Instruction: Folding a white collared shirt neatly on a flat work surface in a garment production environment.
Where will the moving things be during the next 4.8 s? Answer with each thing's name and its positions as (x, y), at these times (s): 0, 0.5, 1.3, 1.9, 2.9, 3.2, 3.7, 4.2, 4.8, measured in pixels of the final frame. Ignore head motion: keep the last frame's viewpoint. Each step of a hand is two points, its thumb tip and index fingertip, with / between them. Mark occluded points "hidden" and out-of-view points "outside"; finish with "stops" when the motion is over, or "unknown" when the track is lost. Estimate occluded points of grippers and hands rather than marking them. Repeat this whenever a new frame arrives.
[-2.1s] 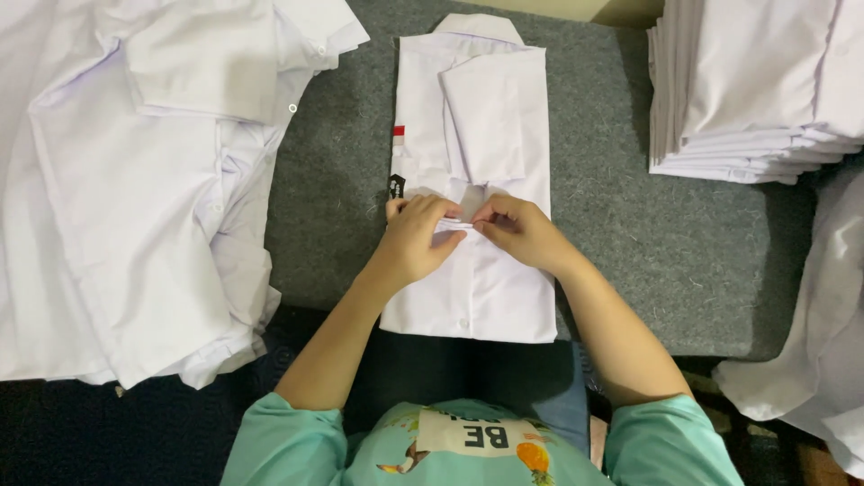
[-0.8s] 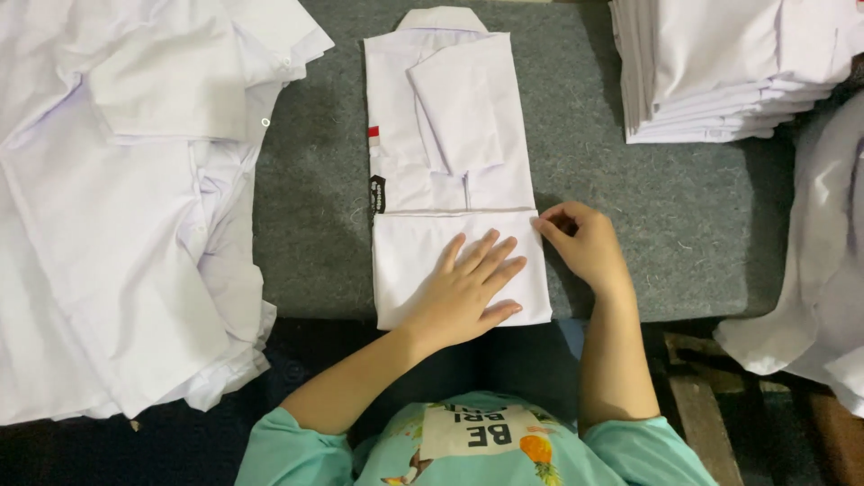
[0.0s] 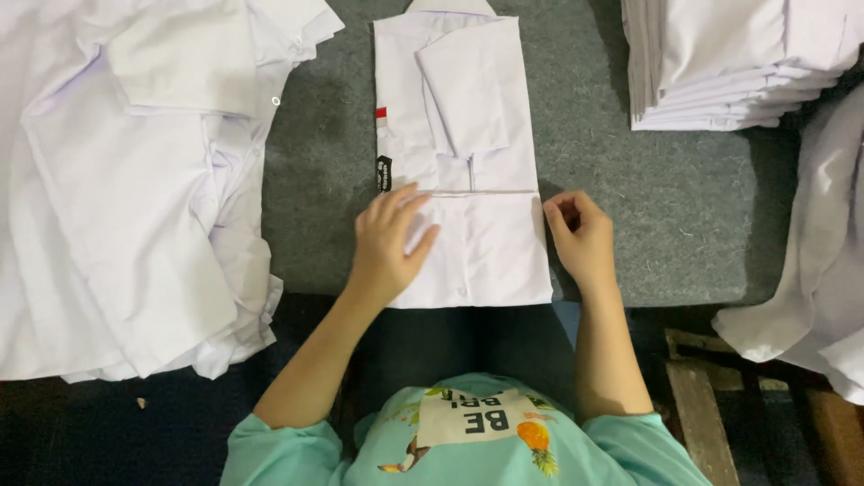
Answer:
left hand: (438, 229)/(432, 197) (389, 216)/(384, 189) (384, 299)/(380, 259) (385, 306)/(381, 295) (475, 221)/(470, 200) (474, 218)/(476, 196) (480, 224)/(483, 203) (529, 285)/(511, 222) (536, 276)/(548, 232)
right hand: (550, 207)/(551, 207) (539, 223)/(541, 212) (473, 213)/(474, 208) (607, 168)/(599, 170) (482, 204)/(484, 201) (559, 171)/(557, 177) (547, 205)/(546, 203) (568, 246)/(561, 209) (550, 297)/(539, 289)

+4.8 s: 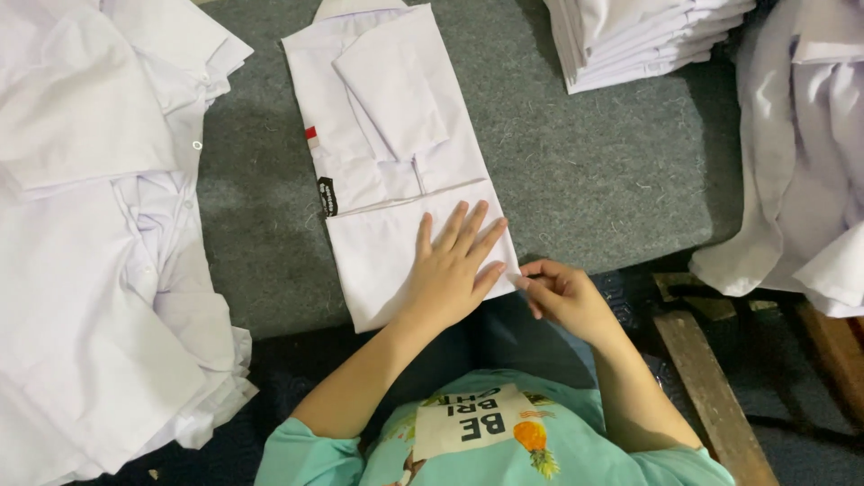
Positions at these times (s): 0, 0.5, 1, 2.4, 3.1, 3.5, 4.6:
white collared shirt: (398, 162) (398, 163) (396, 164) (383, 180) (400, 190) (402, 191) (394, 97)
left hand: (503, 269)/(505, 221) (505, 268)/(504, 220) (504, 268)/(503, 222) (351, 267)/(322, 219) (360, 339)/(377, 310) (354, 291)/(370, 260) (300, 93)/(307, 124)
right hand: (524, 285)/(512, 278) (519, 285)/(519, 293) (512, 283)/(527, 288) (455, 342)/(435, 293) (527, 312)/(494, 276) (503, 271)/(481, 234) (473, 57)/(468, 69)

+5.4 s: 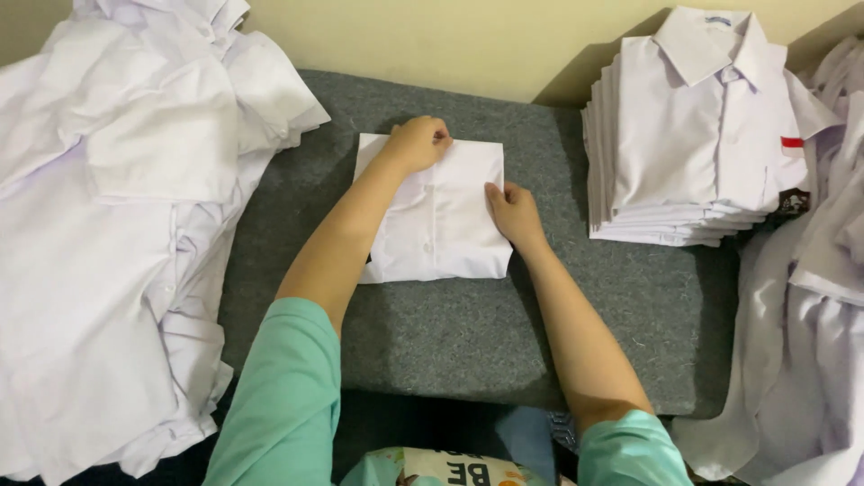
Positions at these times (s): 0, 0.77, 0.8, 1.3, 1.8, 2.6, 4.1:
left hand: (449, 141)/(446, 139) (447, 130)/(430, 135) (448, 130)/(431, 134) (446, 139)/(433, 145) (439, 133)/(434, 137) (362, 269)/(350, 253) (441, 187)/(432, 155)
right hand: (488, 186)/(487, 191) (483, 186)/(492, 192) (484, 188)/(494, 192) (492, 255)/(509, 271) (495, 270)/(496, 265) (378, 209)/(393, 179) (432, 181)/(434, 160)

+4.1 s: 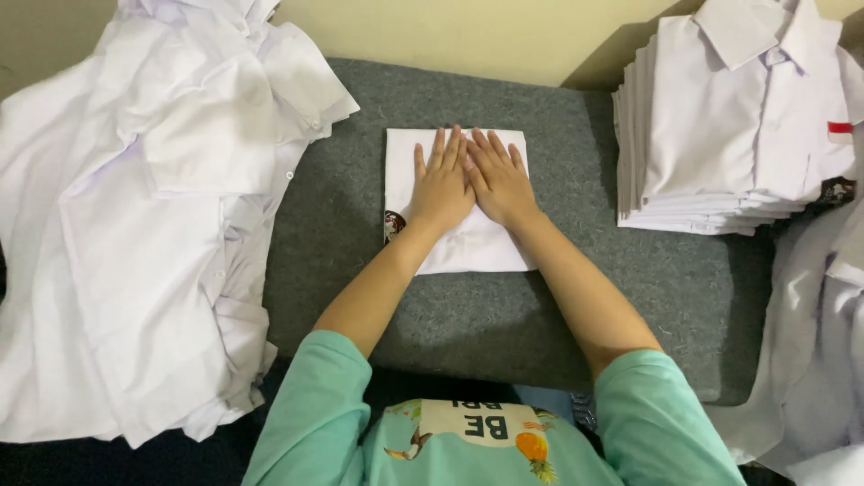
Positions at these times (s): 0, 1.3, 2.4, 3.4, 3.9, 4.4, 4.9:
white collared shirt: (459, 201) (410, 192) (451, 226) stops
left hand: (474, 171)/(464, 139) (393, 177)/(394, 181) (392, 276)/(376, 279) (381, 275)/(375, 269) (386, 239)/(377, 238) (388, 192)/(386, 178) (384, 189)/(384, 179)
right hand: (464, 165)/(466, 143) (409, 219)/(434, 178) (519, 271)/(525, 258) (521, 261)/(523, 261) (526, 225)/(528, 240) (513, 184)/(515, 188) (516, 184)/(519, 183)

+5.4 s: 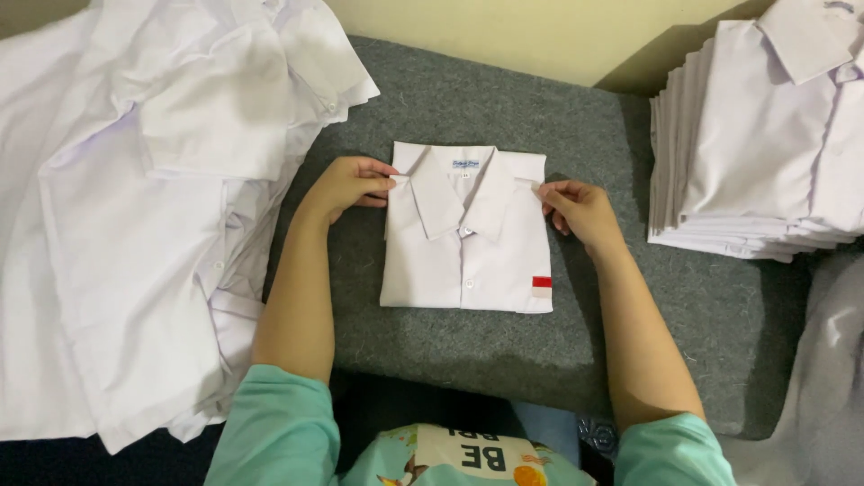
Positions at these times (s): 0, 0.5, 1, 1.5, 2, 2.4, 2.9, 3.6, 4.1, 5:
left hand: (395, 186)/(395, 172) (398, 177)/(395, 170) (398, 178)/(395, 167) (396, 186)/(386, 196) (373, 161)/(379, 163) (405, 164)/(406, 138) (513, 290)/(507, 208) stops
right hand: (546, 194)/(541, 192) (545, 184)/(547, 182) (542, 184)/(546, 170) (550, 181)/(549, 173) (551, 183)/(547, 176) (570, 174)/(572, 171) (556, 188)/(526, 194) (575, 173)/(562, 166) (572, 177)/(556, 183) (569, 235)/(547, 235)

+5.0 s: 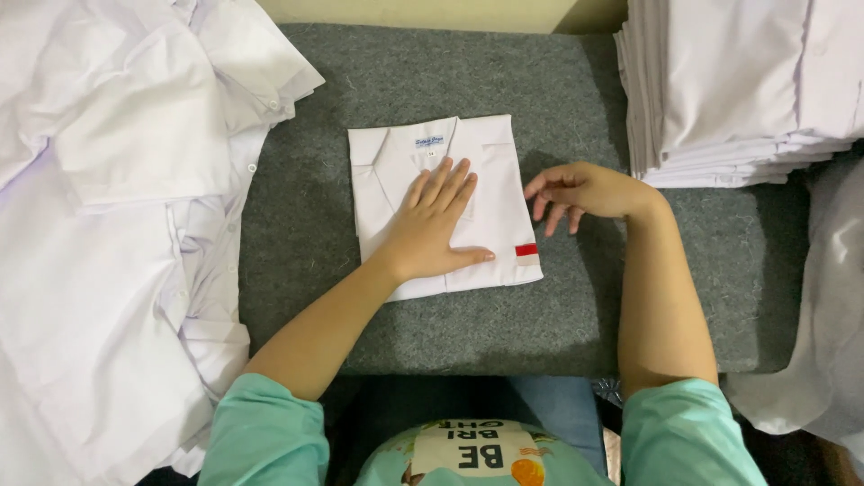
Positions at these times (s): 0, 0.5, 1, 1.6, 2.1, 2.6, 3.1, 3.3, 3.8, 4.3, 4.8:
left hand: (493, 261)/(473, 179) (488, 239)/(473, 180) (469, 226)/(472, 185) (465, 223)/(468, 187) (468, 212)/(456, 170) (402, 162)/(383, 138) (401, 159)/(384, 129) (399, 159)/(384, 134) (359, 139)/(333, 123) (380, 146)/(364, 124) (392, 147)/(384, 141)
right hand: (545, 195)/(523, 198) (520, 274)/(544, 266) (521, 276)/(541, 280) (549, 254)/(554, 261) (531, 278)/(535, 278) (455, 197)/(479, 144) (479, 161)/(507, 110) (451, 162)/(461, 122) (485, 140)/(523, 109) (458, 154)/(475, 123) (477, 140)/(495, 117)

